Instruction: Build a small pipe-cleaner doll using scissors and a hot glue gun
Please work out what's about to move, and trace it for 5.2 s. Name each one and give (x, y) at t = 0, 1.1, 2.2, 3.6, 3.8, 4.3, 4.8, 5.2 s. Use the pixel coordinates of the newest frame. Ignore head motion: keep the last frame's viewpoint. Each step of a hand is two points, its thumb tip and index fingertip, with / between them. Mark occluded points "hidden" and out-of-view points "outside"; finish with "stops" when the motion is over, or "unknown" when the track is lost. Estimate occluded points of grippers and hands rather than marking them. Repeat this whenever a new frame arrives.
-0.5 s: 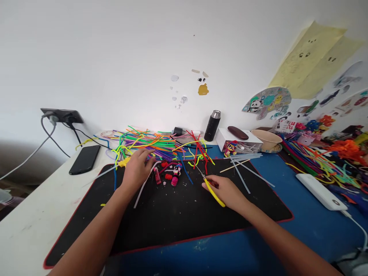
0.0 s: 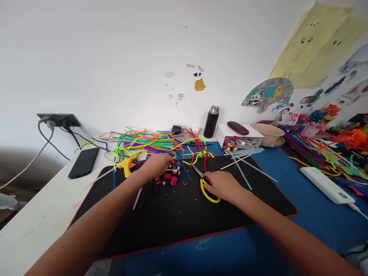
scissors with red and yellow handles: (206, 184) (207, 179) (209, 176) stops
left hand: (169, 163)/(173, 164) (174, 165)/(172, 165) (169, 165)/(168, 166) (173, 169)/(173, 168) (173, 168)/(172, 167) (174, 168)/(172, 168) (173, 167)/(172, 169) (172, 168)/(171, 173)
right hand: (205, 184)/(205, 178) (207, 180)/(209, 173) (172, 163)/(171, 167) (170, 166)/(173, 170) (171, 164)/(172, 170) (170, 166)/(173, 170) (171, 167)/(172, 170) (171, 170)/(171, 172)

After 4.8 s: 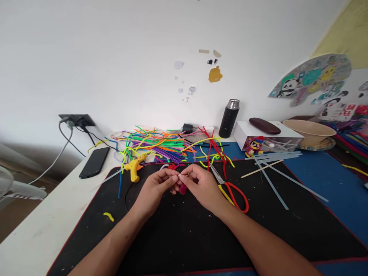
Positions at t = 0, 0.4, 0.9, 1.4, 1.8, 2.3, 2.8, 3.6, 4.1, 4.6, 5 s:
left hand: (182, 176)/(181, 178) (181, 177)/(180, 182) (179, 176)/(178, 180) (180, 178)/(178, 184) stops

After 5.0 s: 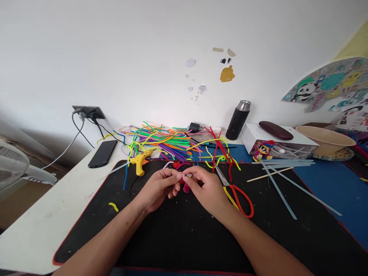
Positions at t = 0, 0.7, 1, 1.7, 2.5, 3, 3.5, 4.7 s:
right hand: (184, 176)/(182, 176) (184, 174)/(183, 178) (183, 175)/(183, 178) (189, 167)/(187, 171) (183, 175)/(183, 176) (182, 176)/(181, 177) (184, 175)/(183, 177) (184, 172)/(183, 180)

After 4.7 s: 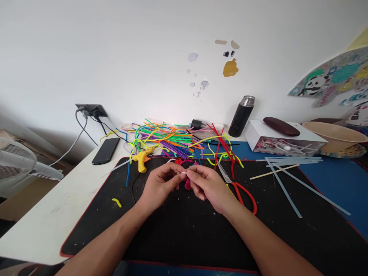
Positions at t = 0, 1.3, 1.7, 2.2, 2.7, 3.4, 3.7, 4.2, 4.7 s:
small pale pink pipe-cleaner piece: (185, 173) (185, 174) (185, 174) (185, 174) (184, 173) (183, 175) (182, 179) (182, 180) (180, 195)
left hand: (188, 174)/(186, 174) (185, 175)/(188, 175) (185, 176)/(187, 176) (185, 176)/(188, 174) (185, 176)/(185, 177) (182, 177)/(186, 168) (177, 183)/(178, 182) (180, 186)/(179, 187) (175, 188)/(177, 190)
right hand: (186, 169)/(185, 177) (184, 172)/(185, 177) (184, 172)/(186, 178) (184, 171)/(185, 177) (184, 172)/(184, 178) (183, 174)/(183, 177) (182, 179)/(182, 180) (183, 179)/(182, 182) (182, 193)/(180, 194)

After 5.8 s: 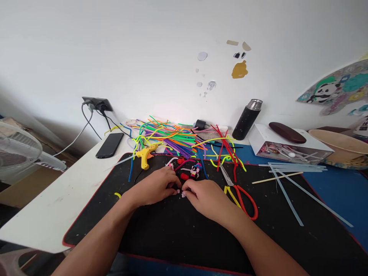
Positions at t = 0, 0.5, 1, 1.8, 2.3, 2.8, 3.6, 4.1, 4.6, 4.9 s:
left hand: (176, 192)/(181, 191) (178, 192)/(181, 191) (168, 142)/(178, 133) (170, 146)/(173, 138) (182, 197)/(182, 192) (183, 193)/(183, 195) (186, 197)/(187, 199) (185, 196)/(188, 198) (186, 195)/(187, 197) (186, 193)/(187, 196)
right hand: (185, 192)/(183, 193) (184, 186)/(180, 190) (178, 192)/(174, 193) (180, 191)/(176, 193) (189, 176)/(185, 179) (188, 177)/(184, 179) (186, 180)/(182, 181) (185, 181)/(181, 182) stops

